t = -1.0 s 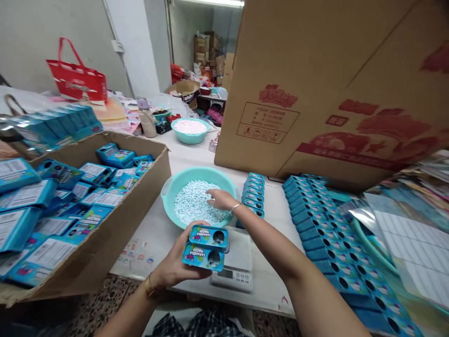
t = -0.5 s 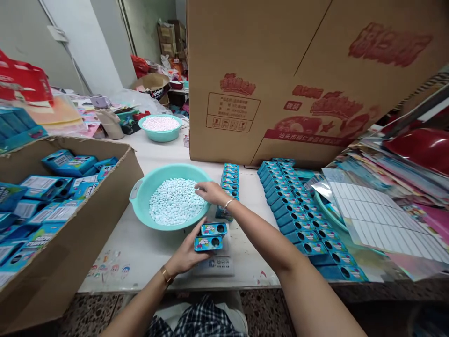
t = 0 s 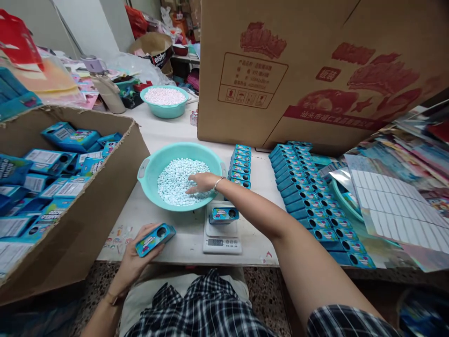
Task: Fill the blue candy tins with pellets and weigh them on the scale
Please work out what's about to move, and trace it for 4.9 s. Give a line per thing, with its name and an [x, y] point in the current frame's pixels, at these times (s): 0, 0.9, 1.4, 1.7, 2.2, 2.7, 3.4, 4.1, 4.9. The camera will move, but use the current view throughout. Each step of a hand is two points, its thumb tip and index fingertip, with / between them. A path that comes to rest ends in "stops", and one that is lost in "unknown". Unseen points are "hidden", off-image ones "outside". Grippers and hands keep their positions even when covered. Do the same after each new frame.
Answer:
blue candy tin: [224, 214] [224, 214] [224, 213] [221, 183] [189, 162] [201, 189] [225, 211] stops
left hand: [162, 243]/[162, 227] [174, 248]/[170, 232] [224, 222]/[221, 207] [215, 193]/[216, 170] [186, 171]/[198, 151] [205, 196]/[198, 181] [183, 226]/[172, 206] [211, 228]/[207, 208] [222, 220]/[219, 197]
right hand: [186, 194]/[188, 182] [187, 165]/[187, 166] [224, 164]/[220, 167] [247, 169]/[234, 171] [198, 164]/[198, 164] [234, 167]/[237, 163] [277, 201]/[276, 201] [267, 192]/[266, 196] [256, 184]/[249, 186]

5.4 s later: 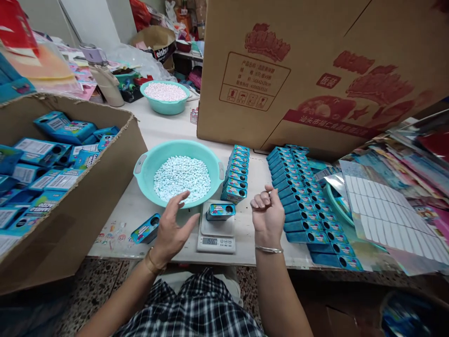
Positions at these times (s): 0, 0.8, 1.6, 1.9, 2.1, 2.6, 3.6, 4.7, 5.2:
blue candy tin: [221, 212] [221, 212] [251, 213] [239, 209] [225, 213] [220, 215] stops
left hand: [196, 214]/[190, 193] [197, 219]/[193, 201] [242, 215]/[256, 209] [238, 215]/[244, 204] [224, 217]/[229, 207] [171, 215]/[165, 200] [156, 231]/[153, 220] [156, 232]/[154, 220] [206, 224]/[205, 202]
right hand: [273, 187]/[267, 188] [237, 197]/[232, 203] [260, 200]/[260, 202] [259, 202]/[261, 203] [265, 203]/[264, 201] [262, 207]/[259, 210] [271, 197]/[266, 204] [275, 197]/[275, 203] [291, 216]/[290, 223]

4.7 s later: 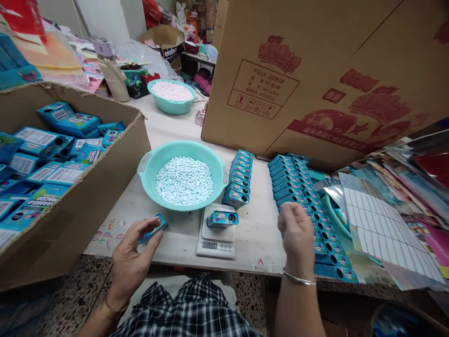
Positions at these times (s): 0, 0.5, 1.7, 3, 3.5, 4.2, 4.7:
blue candy tin: [222, 219] [222, 219] [248, 196] [230, 202] [233, 175] [231, 159] [230, 162]
row of blue candy tins: [239, 178] [239, 178] [239, 178] [235, 178] [259, 174] [248, 181] [250, 185]
left hand: [160, 233]/[159, 220] [211, 228]/[212, 205] [245, 198]/[249, 191] unknown
right hand: [282, 205]/[281, 210] [295, 224]/[293, 231] [243, 202]/[245, 196] [234, 140]/[241, 148] unknown

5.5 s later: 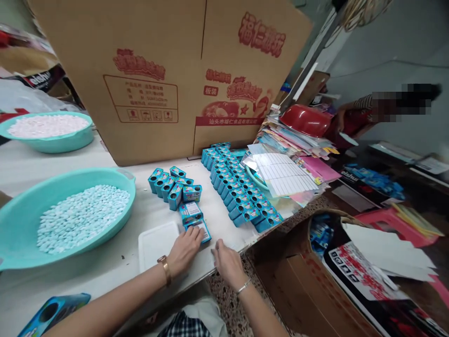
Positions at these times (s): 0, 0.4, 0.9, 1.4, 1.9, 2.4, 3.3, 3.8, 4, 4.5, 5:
row of blue candy tins: [179, 193] [179, 193] [179, 193] [175, 194] [178, 194] [176, 192] [178, 194] [183, 198] [182, 200] [187, 202] [188, 200]
left hand: [197, 243]/[205, 233] [197, 233]/[202, 230] [190, 208]/[194, 208] [171, 200]/[163, 181] [184, 214]/[177, 207] [183, 210]/[175, 198] [179, 174]/[179, 171] unknown
right hand: [216, 249]/[216, 248] [213, 233]/[213, 238] [196, 210]/[198, 209] [191, 214]/[194, 192] [183, 211]/[199, 201] [181, 214]/[197, 202] [197, 192]/[187, 175] [200, 201]/[212, 192] [197, 207]/[215, 203] [197, 221]/[214, 201] [191, 219]/[208, 206]

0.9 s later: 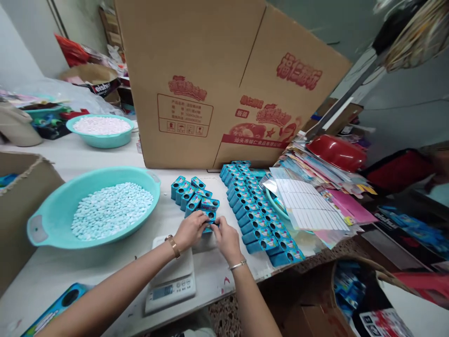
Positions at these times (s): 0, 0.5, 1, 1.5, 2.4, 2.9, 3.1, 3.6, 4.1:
row of blue candy tins: [196, 200] [195, 204] [197, 204] [196, 202] [196, 203] [200, 209] [200, 211] [205, 215] [206, 212]
left hand: [208, 222]/[211, 222] [191, 210]/[188, 190] [202, 227]/[194, 217] [203, 223]/[196, 208] [201, 184]/[201, 181] unknown
right hand: [214, 225]/[215, 224] [207, 228]/[214, 205] [201, 223]/[217, 215] [197, 225]/[213, 216] [215, 205]/[208, 186] [218, 216]/[230, 209] [214, 222]/[232, 222] [213, 237]/[232, 219] [207, 233]/[224, 222]

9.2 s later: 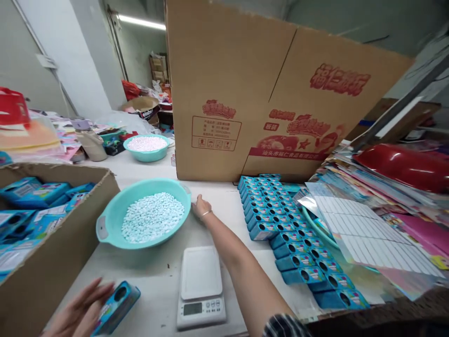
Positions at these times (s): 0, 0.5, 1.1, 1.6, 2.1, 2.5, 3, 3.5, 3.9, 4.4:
blue candy tin: hidden hidden [14, 268] outside outside [138, 265] [164, 278] [176, 293] [142, 273] outside
blue candy tin: hidden hidden hidden [69, 227] [65, 230] [187, 242] [190, 265] [194, 295] [162, 279] outside
right hand: [198, 194]/[198, 199] [194, 198]/[195, 204] [118, 204]/[116, 199] [44, 237]/[41, 226] [59, 246]/[71, 217] [193, 236]/[186, 235] [197, 252]/[192, 255] [187, 303]/[195, 242] [170, 280]/[185, 251] [122, 311]/[107, 292]

